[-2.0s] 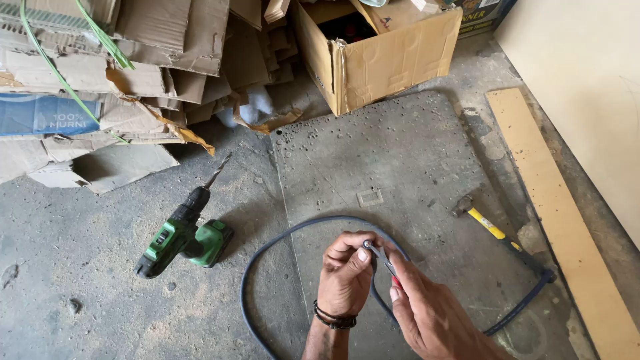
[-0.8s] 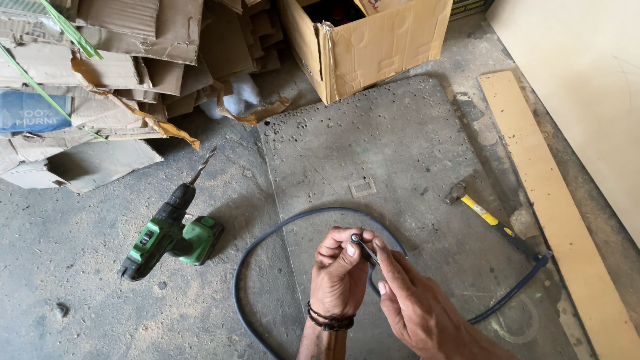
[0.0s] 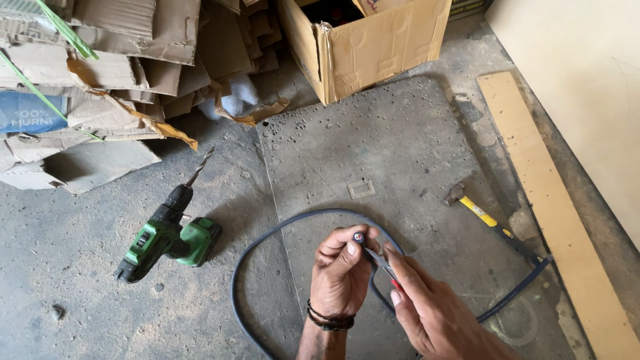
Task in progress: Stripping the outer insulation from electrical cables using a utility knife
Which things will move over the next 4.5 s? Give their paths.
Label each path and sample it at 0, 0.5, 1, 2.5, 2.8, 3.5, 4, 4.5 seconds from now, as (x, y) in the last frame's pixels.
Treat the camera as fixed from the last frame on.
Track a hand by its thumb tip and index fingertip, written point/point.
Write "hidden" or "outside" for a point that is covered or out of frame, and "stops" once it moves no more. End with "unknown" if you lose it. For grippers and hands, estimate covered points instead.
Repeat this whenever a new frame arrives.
red utility knife: (395, 282) (398, 277) (398, 278) (413, 294) (413, 294) (413, 301) (412, 301) (420, 291)
dark blue electrical cable: (377, 293) (380, 300) (383, 305) (390, 308) (392, 308) (395, 304) (393, 301) (390, 303)
left hand: (355, 246)/(361, 230) (366, 249)/(368, 233) (374, 254)/(373, 242) (395, 285)/(392, 280) (389, 280)/(392, 269) (392, 284)/(396, 275) (386, 276)/(388, 272) (392, 273)/(386, 258)
right hand: (394, 300)/(386, 249) (395, 298)/(396, 244) (394, 298)/(400, 243) (419, 312)/(406, 259) (418, 312)/(408, 258) (414, 319)/(409, 263) (412, 320)/(405, 267) (420, 306)/(398, 252)

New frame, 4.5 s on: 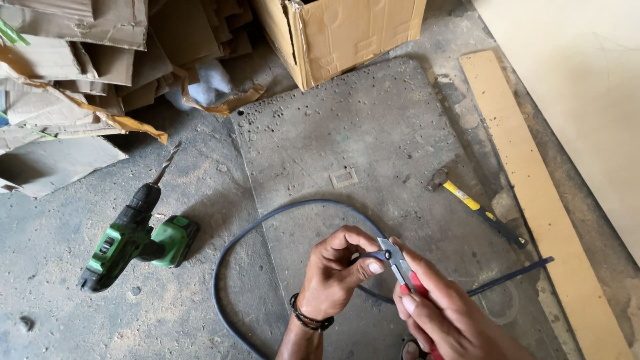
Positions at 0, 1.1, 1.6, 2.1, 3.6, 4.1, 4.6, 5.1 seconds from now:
red utility knife: (411, 287) (429, 235) stops
dark blue electrical cable: (380, 298) (388, 295) (391, 298) (394, 305) (371, 241) (380, 242) (373, 241) (377, 246)
left hand: (381, 267)/(375, 252) (372, 252)/(370, 244) (361, 257)/(368, 249) (363, 263)/(369, 256) (368, 261)/(373, 255) (371, 270)/(378, 272) (373, 276)/(389, 271) (386, 311)/(382, 272)
right hand: (411, 300)/(388, 245) (376, 255)/(370, 262) (383, 258)/(366, 266) (386, 264)/(378, 277) (364, 278)/(378, 283) (375, 291)/(373, 301) (385, 281)/(388, 291) (377, 298)/(403, 302)

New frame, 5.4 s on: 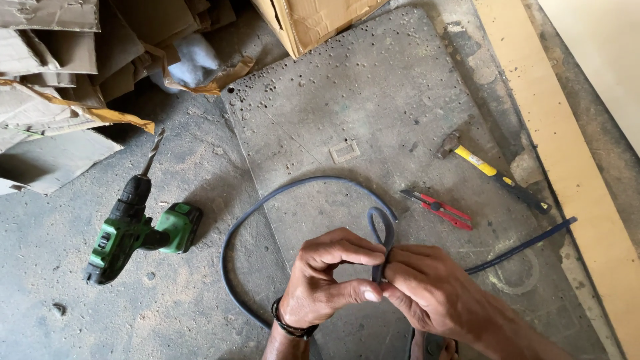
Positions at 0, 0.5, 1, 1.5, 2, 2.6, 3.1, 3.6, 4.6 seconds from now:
dark blue electrical cable: (375, 231) (372, 224) (369, 210) (375, 225) (377, 226) (376, 227) (372, 222) stops
left hand: (380, 295)/(378, 263) (391, 263)/(389, 262) (384, 280)/(387, 255) (363, 261)/(373, 268) (376, 295)/(383, 259) (364, 274)/(378, 276) (371, 274)/(386, 263) (367, 286)/(381, 244) (374, 254)/(379, 252)
right hand: (376, 288)/(388, 288) (380, 279)/(392, 285) (379, 275)/(401, 282) (368, 287)/(387, 294) (372, 294)/(397, 300) (366, 295)/(387, 307) (376, 292)/(384, 300) (373, 282)/(385, 281) (377, 278)/(399, 285)

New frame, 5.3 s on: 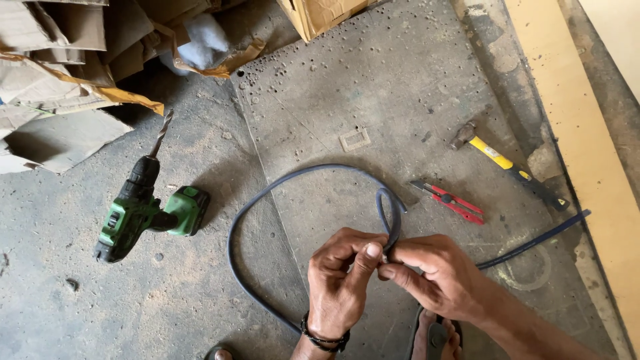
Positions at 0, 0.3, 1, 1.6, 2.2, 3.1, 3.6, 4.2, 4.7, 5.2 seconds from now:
left hand: (380, 247)/(383, 252) (380, 245)/(384, 248) (378, 237)/(390, 245) (367, 232)/(385, 240) (365, 231)/(373, 221) (350, 195)/(330, 231) (338, 196)/(327, 233) (356, 260)/(358, 239) (364, 249)/(367, 247) (361, 222)/(349, 240)
right hand: (384, 273)/(407, 279) (384, 272)/(391, 277) (407, 264)/(406, 278) (414, 269)/(415, 282) (360, 246)/(365, 247) (339, 242)/(351, 250) (339, 249)/(361, 262) (367, 262)/(370, 262) (358, 268)/(383, 265) (352, 259)/(357, 268)

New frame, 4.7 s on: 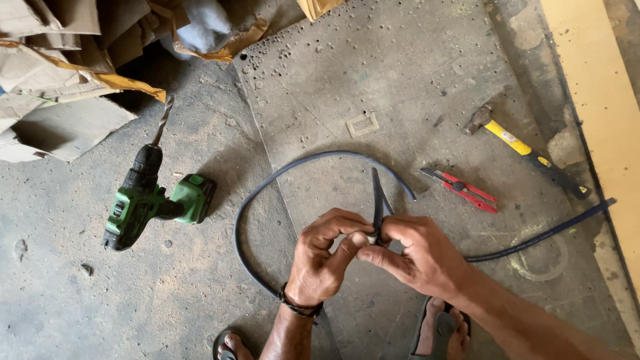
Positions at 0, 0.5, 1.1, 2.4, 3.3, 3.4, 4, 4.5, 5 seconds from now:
dark blue electrical cable: (387, 204) (389, 206) (390, 209) (382, 219) (377, 214) (377, 216) (378, 228) (379, 237) (377, 240)
left hand: (367, 239)/(370, 237) (364, 212)/(352, 229) (364, 211)/(343, 233) (357, 230)/(344, 261) (358, 273)/(362, 270) (364, 268)/(365, 263) (371, 293)/(353, 295) (362, 346)/(357, 339) (366, 342)/(365, 336)
right hand: (360, 258)/(387, 255) (356, 249)/(360, 258) (358, 265)/(352, 259) (364, 282)/(376, 286) (375, 274)/(384, 275) (365, 300)/(371, 268) (376, 308)/(386, 303) (387, 345)/(391, 340) (392, 347)/(393, 342)

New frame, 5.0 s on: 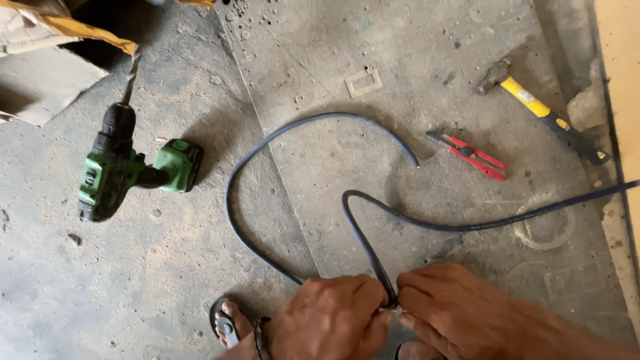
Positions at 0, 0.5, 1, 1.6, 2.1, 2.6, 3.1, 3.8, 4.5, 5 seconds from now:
dark blue electrical cable: (391, 210) (390, 208) (396, 209) (395, 222) (391, 226) (383, 213) (388, 207) (392, 200) stops
left hand: (378, 319)/(377, 313) (375, 316)/(382, 311) (407, 348)/(370, 316) (377, 359)/(348, 355) (380, 343)/(380, 332) (386, 316)/(365, 321) (376, 311)/(363, 307) (371, 330)/(355, 326) (371, 323)/(358, 312) (366, 321)/(358, 310)
right hand: (404, 321)/(405, 315) (395, 331)/(397, 298) (395, 310)/(397, 301) outside (402, 357)/(406, 346) (404, 322)/(400, 314) (385, 319)/(399, 327) (401, 346)/(414, 343) (383, 338)/(394, 325) (385, 336)/(388, 323)

